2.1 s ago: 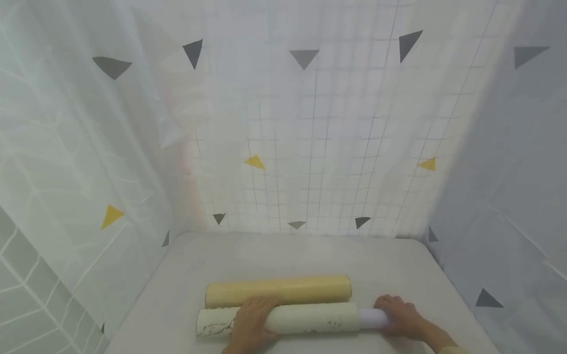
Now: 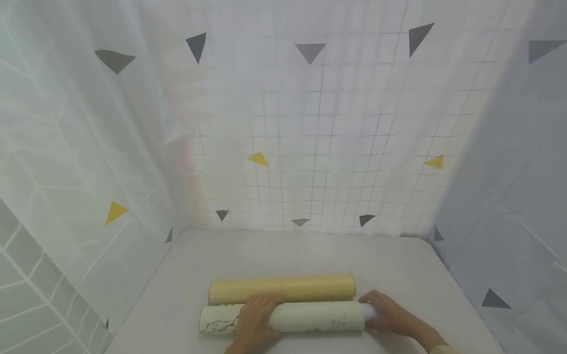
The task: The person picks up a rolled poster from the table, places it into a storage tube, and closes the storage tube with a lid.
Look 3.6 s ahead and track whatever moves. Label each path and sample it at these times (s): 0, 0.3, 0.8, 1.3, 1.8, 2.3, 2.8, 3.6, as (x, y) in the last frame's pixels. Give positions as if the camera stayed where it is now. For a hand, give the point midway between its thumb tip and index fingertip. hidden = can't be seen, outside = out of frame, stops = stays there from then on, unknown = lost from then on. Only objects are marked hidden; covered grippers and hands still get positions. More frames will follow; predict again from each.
right hand: (367, 316) (367, 314) (377, 315) (369, 314) (360, 310) (357, 307) (364, 315) outside

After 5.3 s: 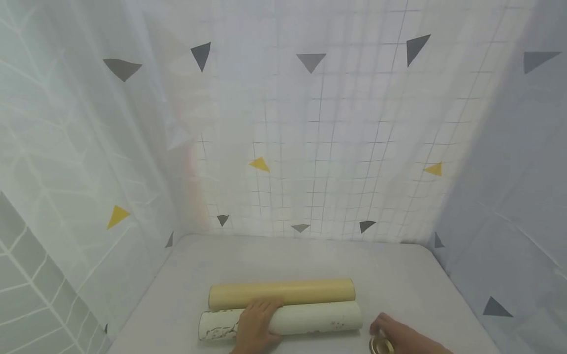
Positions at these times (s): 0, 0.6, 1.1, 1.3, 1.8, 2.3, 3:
round gold lid: (381, 345) (378, 336) (379, 324) (377, 321) (375, 317) (374, 314) hidden
right hand: (379, 345) (380, 339) (379, 328) (380, 326) (373, 315) (371, 310) unknown

